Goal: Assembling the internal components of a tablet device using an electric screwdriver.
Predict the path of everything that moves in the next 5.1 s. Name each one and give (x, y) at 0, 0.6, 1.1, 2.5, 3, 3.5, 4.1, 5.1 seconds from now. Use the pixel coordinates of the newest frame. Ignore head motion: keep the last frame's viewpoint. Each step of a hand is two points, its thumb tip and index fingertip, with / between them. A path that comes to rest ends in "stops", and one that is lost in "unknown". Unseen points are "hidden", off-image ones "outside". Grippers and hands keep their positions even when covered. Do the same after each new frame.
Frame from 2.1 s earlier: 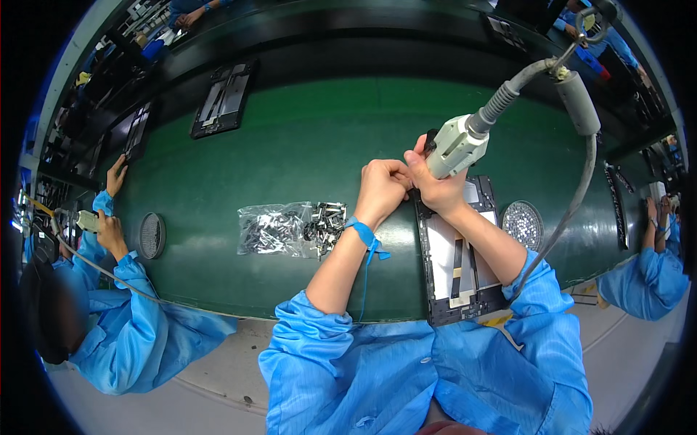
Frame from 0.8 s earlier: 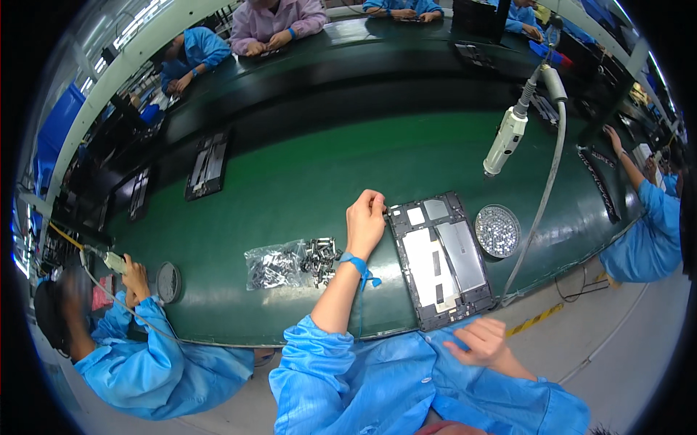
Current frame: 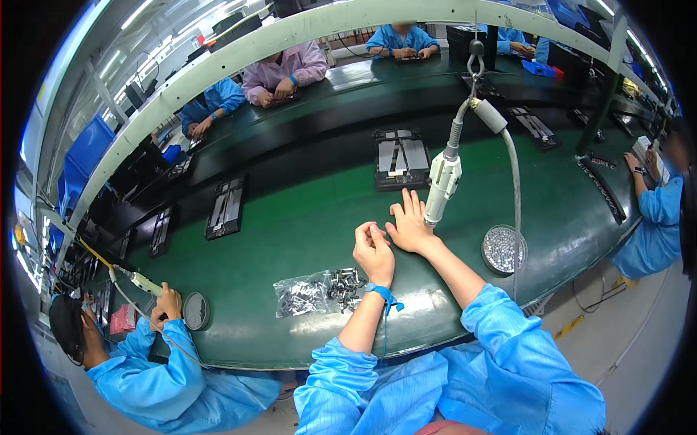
white corded electric screwdriver: (442, 185) (442, 185) (442, 185) (479, 163) (541, 194) (527, 197) (522, 201) (518, 202)
open black tablet chassis: (534, 127) (534, 127) (520, 129) (443, 178) (449, 259) (450, 275) stops
left hand: (372, 226)/(374, 225) (411, 239)/(403, 227) (423, 201)/(403, 180) (430, 193)/(413, 186) (425, 311)/(399, 294) (406, 303)/(398, 294) (404, 305)/(399, 297) (406, 307)/(401, 300)
right hand: (391, 230)/(396, 210) (538, 313)/(517, 301) (538, 153)/(548, 150) (480, 171)/(474, 147) (509, 215)/(510, 198) (497, 211)/(498, 198) (493, 214)/(494, 203) (489, 220)/(489, 206)

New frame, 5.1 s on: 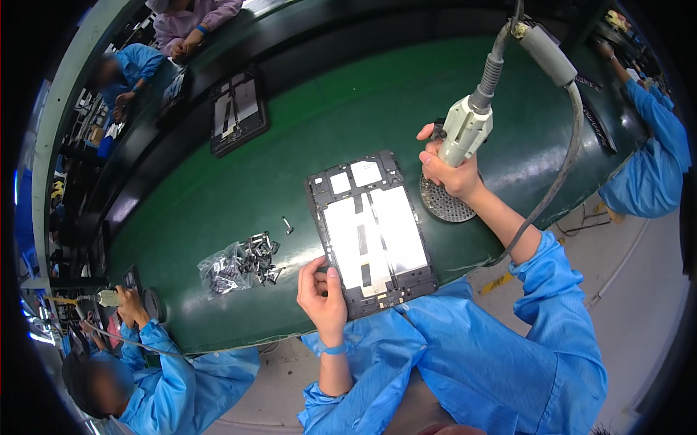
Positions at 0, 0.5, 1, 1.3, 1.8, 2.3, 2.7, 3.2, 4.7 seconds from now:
white corded electric screwdriver: (464, 132) (460, 127) (449, 97) (402, 98) (403, 105) (344, 129) (325, 148) (322, 151) (319, 138)
open black tablet chassis: (369, 234) (368, 239) (368, 239) (368, 239) (368, 239) (386, 264) (382, 264) (384, 262) (387, 261)
small black and silver flex strip: (288, 225) (288, 225) (308, 194) (316, 176) (320, 174) (335, 203) (332, 208) (333, 208) hidden
left hand: (331, 270)/(324, 262) (309, 257)/(302, 248) (299, 197)/(300, 195) (308, 172)/(308, 172) (313, 172)/(312, 173) (328, 207)/(327, 209) (329, 207)/(325, 210) (331, 206)/(328, 208) (313, 216)/(309, 220)
right hand: (422, 158)/(421, 138) (422, 155)/(426, 114) (401, 139)/(402, 89) (356, 145)/(357, 106) (359, 152)/(359, 113) (307, 176)/(305, 145) (299, 186)/(296, 162) (298, 188)/(297, 163) (310, 163)/(311, 115)

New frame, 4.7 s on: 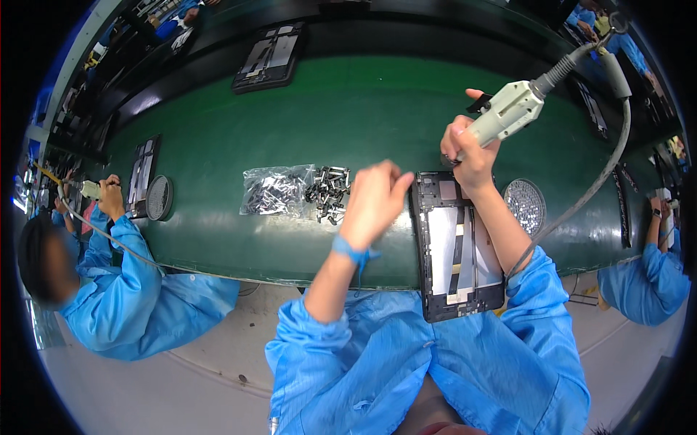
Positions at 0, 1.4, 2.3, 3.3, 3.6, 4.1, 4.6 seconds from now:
white corded electric screwdriver: (503, 114) (660, 140) (649, 129) (520, 100) stops
open black tablet chassis: (458, 245) (424, 71) (366, 42) stops
open black tablet chassis: (590, 107) (590, 107) hidden (560, 104) (564, 107) (541, 96) (445, 136)
small black and silver flex strip: hidden hidden hidden (341, 243) (349, 247) (343, 228) (363, 147)
left hand: (410, 176)/(397, 178) (379, 78)/(385, 84) (403, 216)/(405, 203) (332, 242)/(328, 240) (335, 244)/(332, 245) (343, 240)/(342, 230) (364, 154)/(360, 144)
right hand: (455, 127)/(467, 91) (612, 114)/(610, 83) (596, 104)/(593, 78) (570, 131)/(585, 135) (571, 127)/(589, 132) (542, 104)/(540, 112) (507, 154)/(494, 148)

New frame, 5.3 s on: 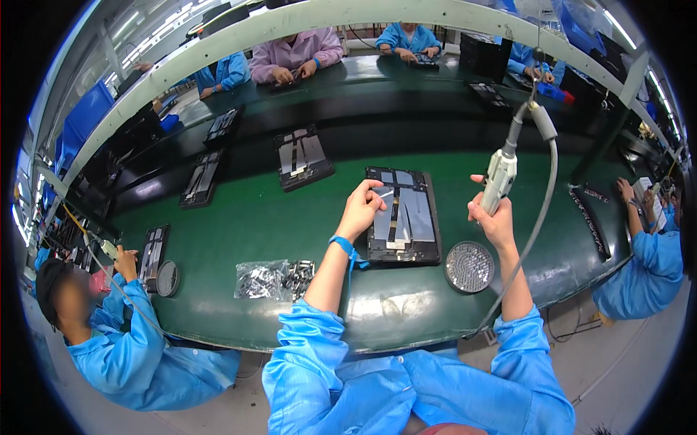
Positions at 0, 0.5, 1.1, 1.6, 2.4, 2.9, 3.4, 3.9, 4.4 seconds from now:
white corded electric screwdriver: (498, 182) (506, 186) (515, 217) (512, 215) (508, 215) (508, 216) (509, 216) (508, 217) (507, 221)
open black tablet chassis: (400, 216) (405, 219) (398, 262) (408, 255) (412, 249) stops
small black and silver flex strip: (384, 195) (400, 156) hidden hidden hidden hidden hidden hidden hidden
left hand: (379, 199)/(380, 186) (395, 157)/(395, 159) (380, 207)/(380, 206) (361, 220)/(363, 212) stops
right hand: (468, 205)/(473, 180) (473, 208)/(478, 189) (479, 229)/(482, 220) (481, 228)/(483, 219) (475, 236)/(475, 226) (477, 233)/(478, 223) stops

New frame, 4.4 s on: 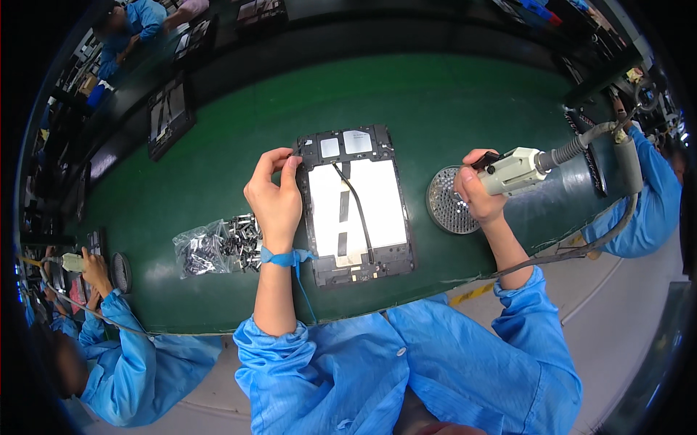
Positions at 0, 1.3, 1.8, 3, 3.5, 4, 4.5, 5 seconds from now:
white corded electric screwdriver: (511, 172) (510, 161) (500, 158) (439, 83) (437, 79) (404, 98) (348, 125) (347, 128)
open black tablet chassis: (355, 204) (355, 204) (355, 204) (355, 204) (355, 204) (371, 255) (371, 251) (378, 251)
small black and silver flex strip: hidden hidden (288, 144) (324, 154) (317, 154) (327, 182) (325, 187) hidden
left hand: (290, 159)/(289, 153) (292, 158)/(290, 154) (284, 153)/(285, 149) (311, 157)/(312, 153) (308, 159)/(308, 155) (316, 185)/(315, 183) stops
right hand: (461, 172)/(465, 157) (461, 169)/(464, 153) (455, 164)/(460, 140) (375, 109)/(374, 91) (373, 105)/(369, 87) (337, 128)/(337, 109) (297, 153)/(297, 136) (299, 156)/(298, 139)

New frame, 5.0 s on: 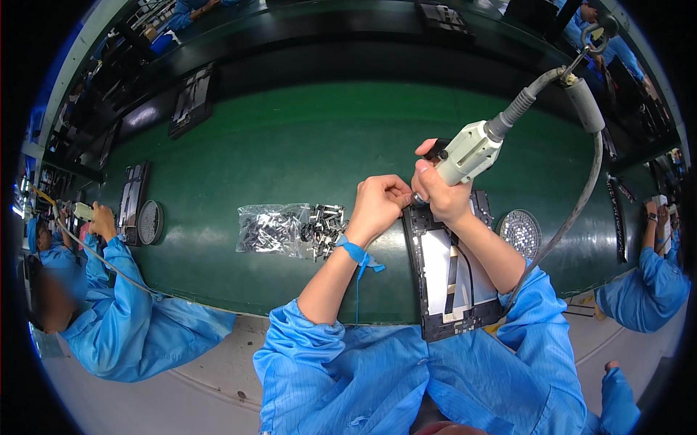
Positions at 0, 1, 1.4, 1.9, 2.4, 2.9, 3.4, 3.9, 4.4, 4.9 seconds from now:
white corded electric screwdriver: (466, 156) (448, 155) (431, 138) (582, 124) (585, 121) (582, 123) (582, 122) (550, 142) (568, 172) (557, 179)
open black tablet chassis: (454, 265) (455, 265) (460, 272) (419, 132) (409, 86) stops
round perforated screw tray: (519, 235) (519, 235) (519, 235) (519, 235) (519, 235) (519, 235) (519, 235) (519, 235) (519, 243) (488, 227)
left hand: (409, 197)/(407, 197) (400, 209)/(391, 196) (411, 314)/(390, 292) (372, 159)/(372, 151) (407, 215)/(402, 197) (262, 220)/(252, 225) (262, 231)/(241, 223) (449, 268)/(458, 250) (509, 268)/(508, 201) (472, 261)/(480, 224)
right hand: (417, 166)/(420, 151) (407, 168)/(413, 152) (406, 151)/(411, 143) (550, 108)/(555, 106) (554, 104)/(557, 100) (554, 104)/(555, 100) (552, 104)/(554, 100) (516, 155)/(516, 137) (544, 174)/(546, 161) (530, 186)/(531, 170)

